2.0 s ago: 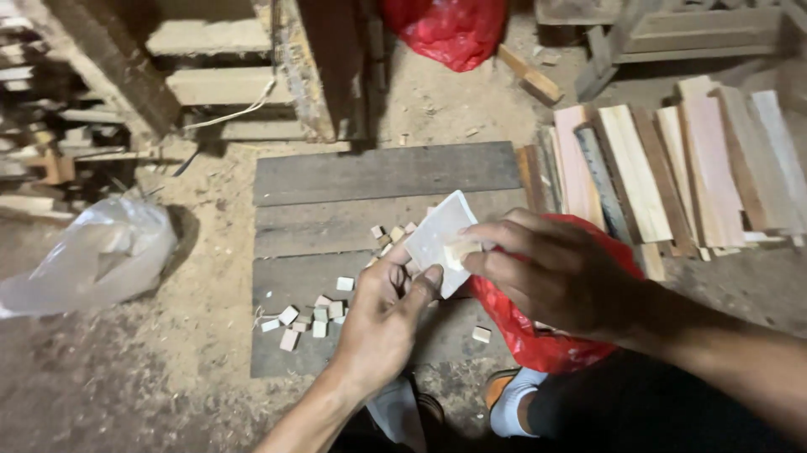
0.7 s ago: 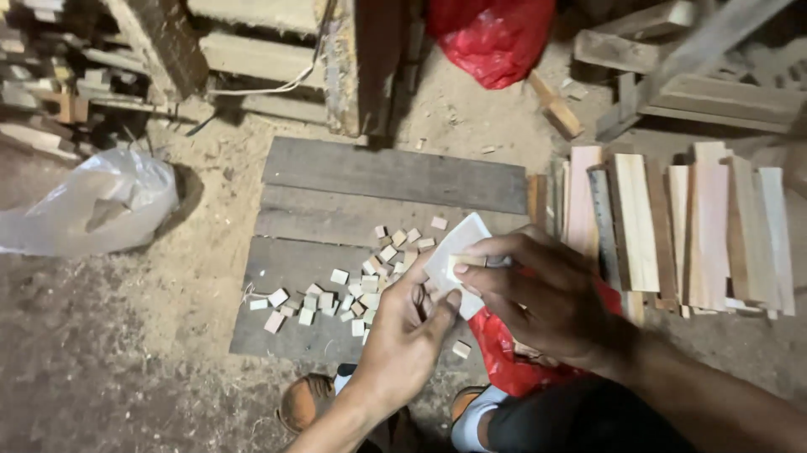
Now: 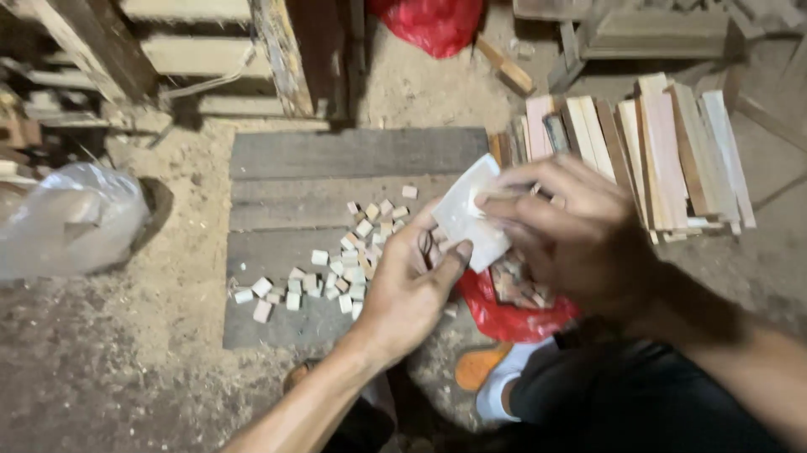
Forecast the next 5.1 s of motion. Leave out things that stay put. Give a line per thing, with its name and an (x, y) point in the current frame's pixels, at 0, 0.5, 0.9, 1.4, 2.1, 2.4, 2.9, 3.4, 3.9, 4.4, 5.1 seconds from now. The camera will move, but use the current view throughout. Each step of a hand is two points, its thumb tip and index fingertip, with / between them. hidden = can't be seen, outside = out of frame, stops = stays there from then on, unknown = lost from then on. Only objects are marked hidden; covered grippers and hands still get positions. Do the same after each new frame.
folded white sandpaper: (472, 213) (457, 213) (461, 214) (460, 220) (460, 230) (461, 228) (464, 230) (472, 231) (466, 224) stops
small pale wood block: (483, 201) (461, 209) (465, 219) (470, 223) (477, 204) (469, 233) (471, 233) (494, 206) (472, 224) (459, 232) (477, 216)
left hand: (466, 254)/(478, 199) (452, 258)/(455, 202) (451, 260)/(447, 204) (454, 262)/(461, 214) (451, 263)/(454, 217) (454, 263)/(467, 231) (451, 268)/(457, 225) (459, 267)/(461, 216) (458, 261)/(468, 212) (450, 268)/(460, 215) (453, 261)/(457, 209)
right hand: (500, 219)/(492, 213) (472, 221)/(470, 219) (486, 250)/(462, 232) (486, 251)/(468, 238) (482, 212)/(480, 209) (484, 258)/(468, 242) (481, 256)/(471, 246) (509, 228)/(509, 199) (483, 239)/(484, 228) (471, 250)/(469, 243) (479, 228)/(488, 205)

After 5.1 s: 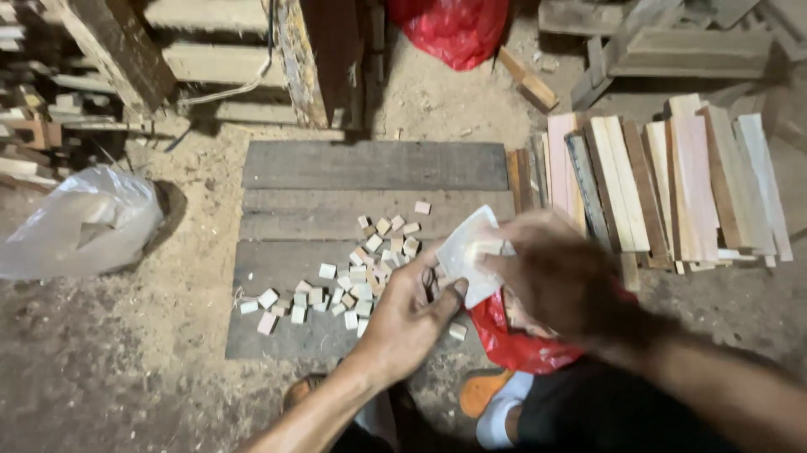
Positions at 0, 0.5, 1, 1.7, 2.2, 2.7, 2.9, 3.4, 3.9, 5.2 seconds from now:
small pale wood block: (484, 250) (485, 246) (491, 236) (486, 246) (485, 245) (490, 236) (464, 273) (462, 282) (466, 280) (488, 250)
left hand: (459, 295)/(464, 241) (456, 293)/(458, 241) (456, 296)/(463, 241) (455, 294)/(460, 238) (456, 291)/(445, 242) (457, 295)/(467, 240) (450, 304)/(470, 247) (452, 314)/(477, 254) (460, 308)/(469, 244) (463, 303)/(476, 249)
right hand: (486, 263)/(496, 240) (492, 259)/(495, 239) (494, 243)/(497, 232) (492, 258)/(494, 239) (487, 263)/(492, 236) (502, 257)/(491, 245) (485, 295)/(461, 277) (478, 300)/(460, 287) (490, 291)/(470, 281) (485, 261)/(494, 264)

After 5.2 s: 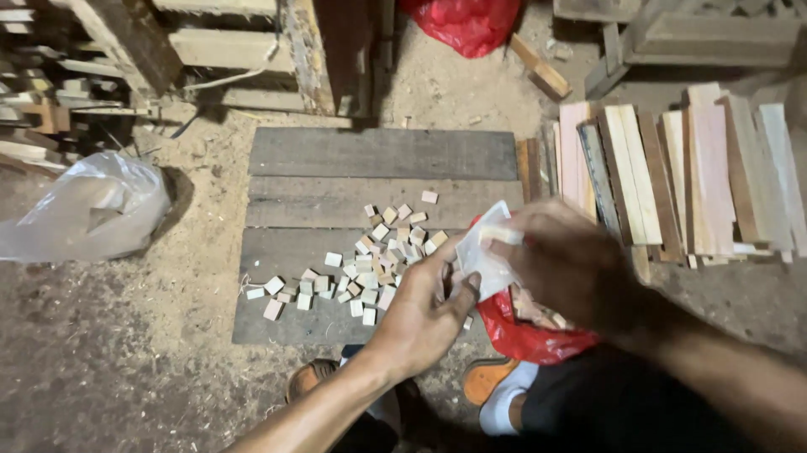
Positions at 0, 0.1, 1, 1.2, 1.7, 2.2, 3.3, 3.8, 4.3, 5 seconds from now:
small pale wood block: (499, 237) (508, 223) (496, 257) (494, 237) (485, 249) (481, 265) (485, 267) (493, 253) (527, 217) (503, 230)
left hand: (472, 291)/(487, 235) (466, 300)/(484, 230) (467, 288)/(483, 233) (469, 286)/(479, 228) (469, 285)/(477, 237) (465, 294)/(487, 243) (462, 297)/(482, 236) (470, 284)/(483, 247) (468, 280)/(469, 221) (469, 282)/(476, 220)
right hand: (497, 248)/(505, 251) (501, 238)/(521, 245) (500, 271)/(491, 257) (497, 237)/(516, 235) (503, 270)/(490, 257) (494, 278)/(480, 271) (499, 283)/(476, 275) (495, 269)/(502, 263) (527, 245)/(547, 211) (518, 249)/(514, 217)

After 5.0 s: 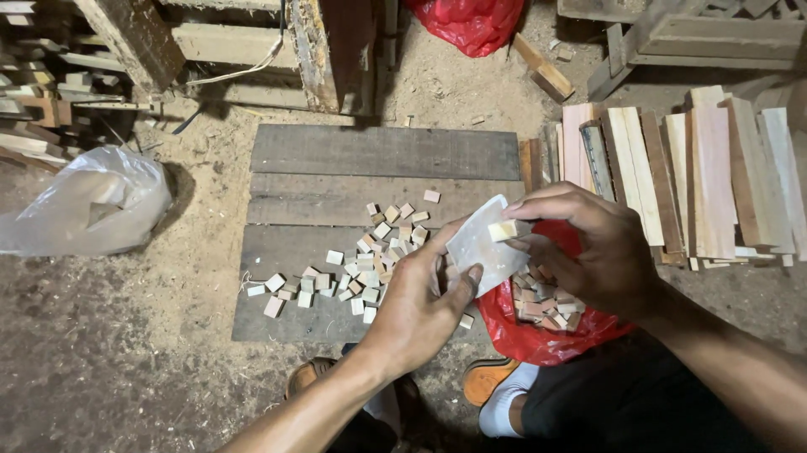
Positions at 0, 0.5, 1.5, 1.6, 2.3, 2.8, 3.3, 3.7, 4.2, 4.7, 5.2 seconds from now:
folded white sandpaper: (485, 247) (480, 244) (430, 200) (419, 196) (437, 205) (527, 219) (553, 232) (551, 224) (559, 213) (499, 242) (492, 251)
small pale wood block: (507, 230) (484, 235) (452, 255) (437, 251) hidden hidden hidden hidden hidden hidden hidden
small pinkish-orange wood block: hidden hidden hidden hidden hidden hidden hidden hidden (609, 213) (514, 246) (506, 228)
left hand: (473, 282)/(480, 221) (476, 287)/(479, 225) (419, 229)/(429, 190) (413, 228)/(418, 189) (428, 231)/(441, 194) (512, 237)/(532, 214) (538, 248)/(555, 230) (534, 240)/(553, 219) (535, 230)/(556, 203) (493, 278)/(502, 235) (483, 288)/(487, 239)
right hand: (522, 250)/(518, 218) (501, 248)/(495, 231) (453, 255)/(446, 244) (440, 251)/(437, 240) (412, 282)/(412, 267) (569, 261)/(562, 251) (544, 284)/(539, 270) (518, 294)/(518, 285) (621, 233)/(620, 186) (532, 273)/(507, 250) (516, 244)/(500, 233)

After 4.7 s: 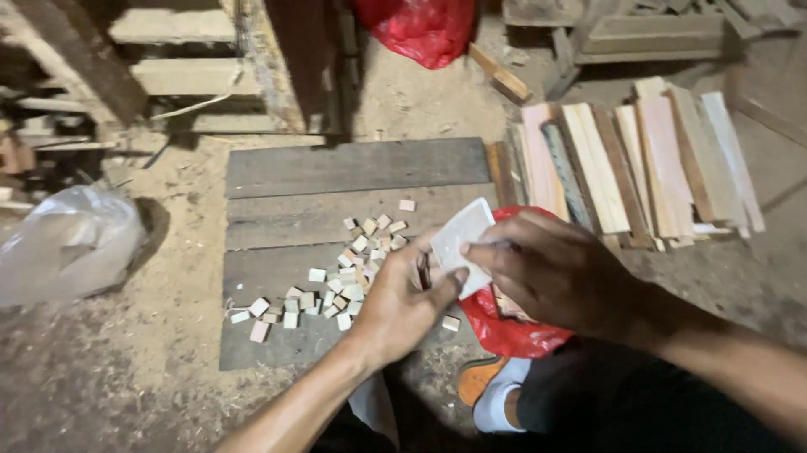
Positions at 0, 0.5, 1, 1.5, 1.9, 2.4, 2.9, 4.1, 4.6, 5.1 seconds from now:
small pinkish-orange wood block: (477, 247) (469, 230) (475, 237) (466, 247) (481, 232) (491, 219) (491, 217) (489, 227) (472, 239) (465, 257)
left hand: (461, 280)/(467, 238) (453, 290)/(454, 243) (465, 291)/(470, 255) (462, 291)/(469, 239) (464, 286)/(468, 245) (462, 286)/(470, 253) (465, 286)/(471, 253) (468, 281)/(460, 231) (468, 282)/(476, 250) (456, 291)/(472, 249)
right hand: (496, 272)/(470, 251) (481, 246)/(463, 236) (479, 253)/(474, 244) (486, 255)/(472, 250) (488, 239)/(485, 238) (496, 230)/(479, 224) (494, 225)/(482, 219) (499, 253)/(492, 218) (484, 252)/(483, 251) (484, 269)/(468, 267)

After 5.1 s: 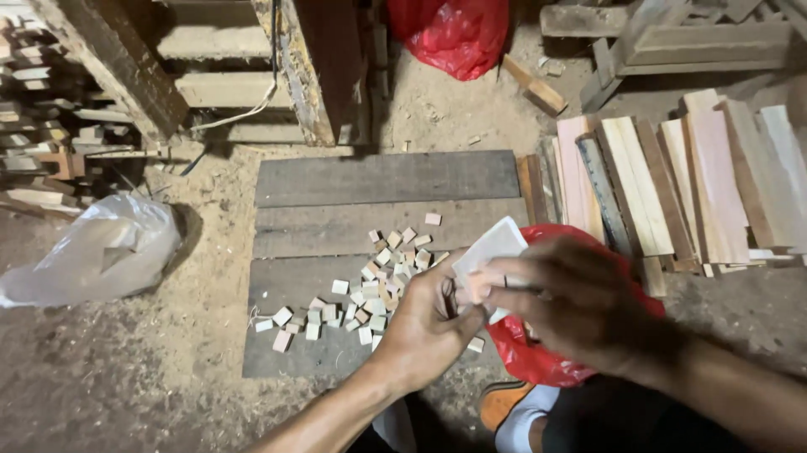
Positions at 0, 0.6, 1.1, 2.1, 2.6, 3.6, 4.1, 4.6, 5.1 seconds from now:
folded white sandpaper: (490, 264) (491, 266) (486, 265) (473, 265) (480, 263) (480, 270) (489, 276) (474, 263) (477, 256)
small pinkish-orange wood block: (484, 284) (500, 248) (496, 254) (496, 260) (503, 233) (483, 242) (494, 235) (489, 264) (482, 287)
left hand: (475, 317)/(493, 273) (487, 306)/(496, 258) (483, 304)/(484, 249) (449, 252)/(485, 212) (448, 255)/(484, 275) (455, 259)/(486, 279) (463, 260)/(499, 274) (452, 253)/(482, 288) (455, 253)/(470, 299)
right hand: (505, 297)/(487, 296) (514, 264)/(513, 235) (504, 265)/(512, 240) (502, 274)/(496, 274) (506, 245)/(506, 244) (530, 254)/(497, 246) (510, 247)/(513, 242) (495, 280)/(484, 275) (479, 306)/(470, 300)

